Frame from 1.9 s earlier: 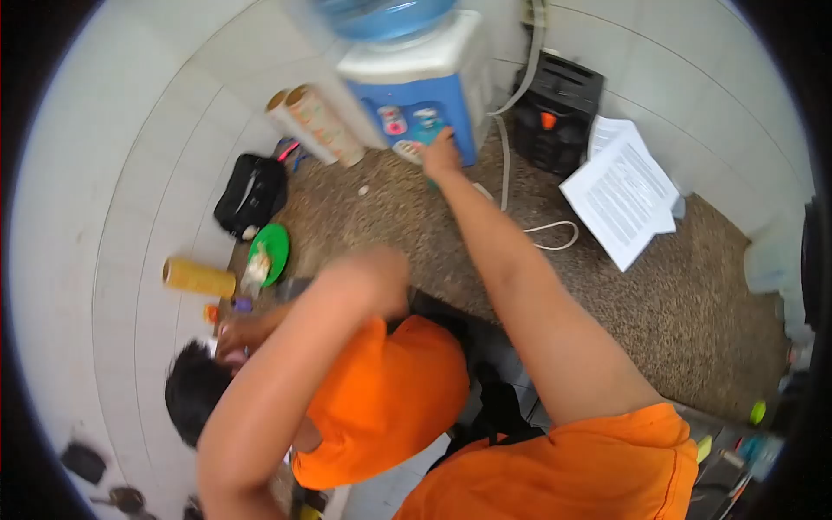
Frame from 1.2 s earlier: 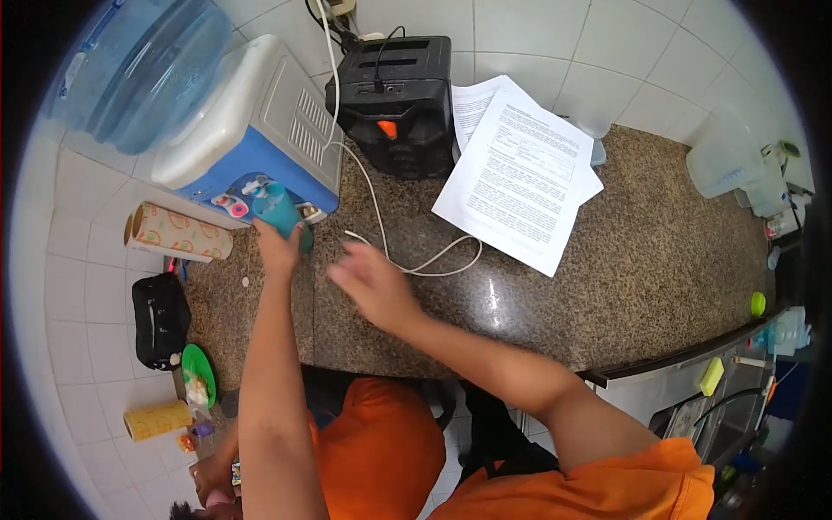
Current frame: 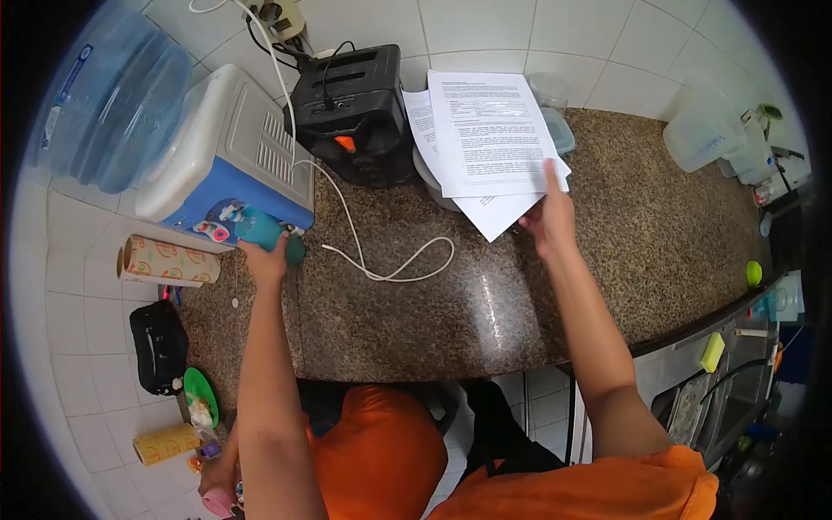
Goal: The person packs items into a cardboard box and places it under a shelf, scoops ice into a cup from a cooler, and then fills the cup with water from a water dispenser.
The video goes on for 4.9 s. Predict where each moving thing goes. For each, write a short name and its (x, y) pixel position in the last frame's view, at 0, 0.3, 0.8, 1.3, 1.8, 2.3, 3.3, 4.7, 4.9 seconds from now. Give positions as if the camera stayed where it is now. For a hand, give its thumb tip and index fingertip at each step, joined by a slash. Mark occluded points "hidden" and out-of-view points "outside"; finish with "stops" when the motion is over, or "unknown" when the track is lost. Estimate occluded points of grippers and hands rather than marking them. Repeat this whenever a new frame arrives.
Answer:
teal plastic cup: (265, 231) (265, 230) (262, 229) (263, 231) (259, 223) (255, 215) (260, 227) stops
stack of printed papers: (489, 140) (513, 160) (606, 83) (515, 133) (317, 236) (97, 276) (171, 308) stops
black portable speaker: (354, 120) (354, 120) (354, 120) (354, 120) (354, 120) (354, 120) (354, 120) (546, 213) (576, 224)
left hand: (285, 233)/(237, 236) (285, 233)/(237, 236) (284, 235)/(237, 237) (283, 239)/(245, 241) (284, 237)/(247, 244) (288, 237)/(255, 248) (285, 234)/(244, 239) (285, 235)/(238, 240) (285, 234)/(238, 239)
right hand: (549, 162)/(529, 176) (566, 198)/(578, 172) (677, 145)/(663, 127) (628, 173)/(624, 156) (355, 259)/(349, 247) (76, 301)/(91, 269) (341, 210)/(343, 182) (620, 273)/(573, 165) (643, 291)/(614, 168)

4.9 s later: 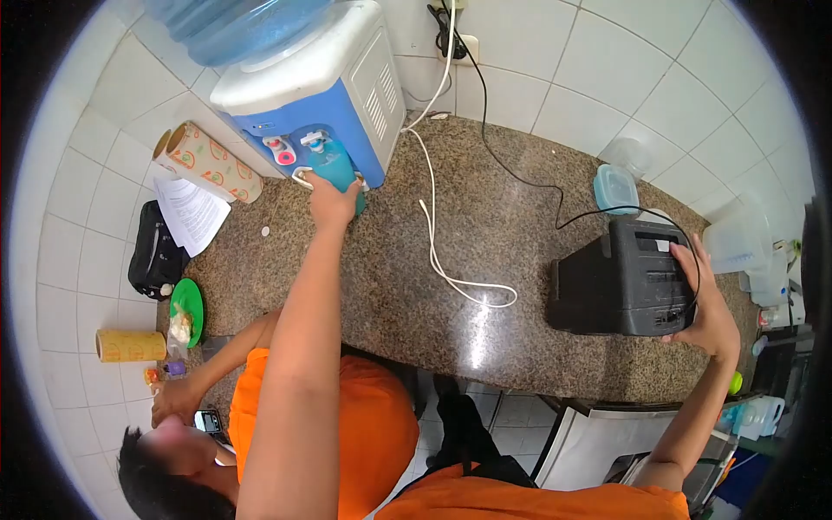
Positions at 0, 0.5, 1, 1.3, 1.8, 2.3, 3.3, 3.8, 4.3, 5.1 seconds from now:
teal plastic cup: (334, 169) (336, 171) (334, 169) (336, 171) (334, 167) (334, 166) (335, 165) (337, 168) (336, 214) outside
left hand: (357, 184)/(305, 169) (358, 184)/(304, 170) (357, 183)/(301, 169) (358, 183)/(305, 170) (359, 185)/(302, 176) (356, 187)/(306, 177) (358, 188)/(309, 178) (357, 185)/(312, 174) (362, 228)/(307, 227) outside
right hand: (664, 348)/(677, 246) (515, 384)/(518, 361) (483, 354)/(505, 354) (484, 356)/(506, 355) (482, 355)/(504, 355) (483, 353)/(503, 353) (482, 354)/(503, 353) (483, 355)/(504, 355) (480, 351)/(502, 353) outside

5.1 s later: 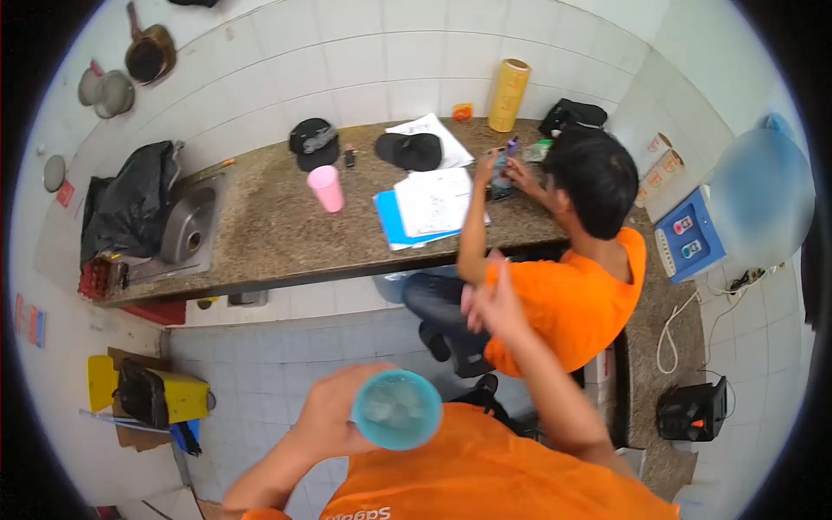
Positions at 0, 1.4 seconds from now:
right hand: (467, 289)/(483, 262) (147, 454)/(148, 455)

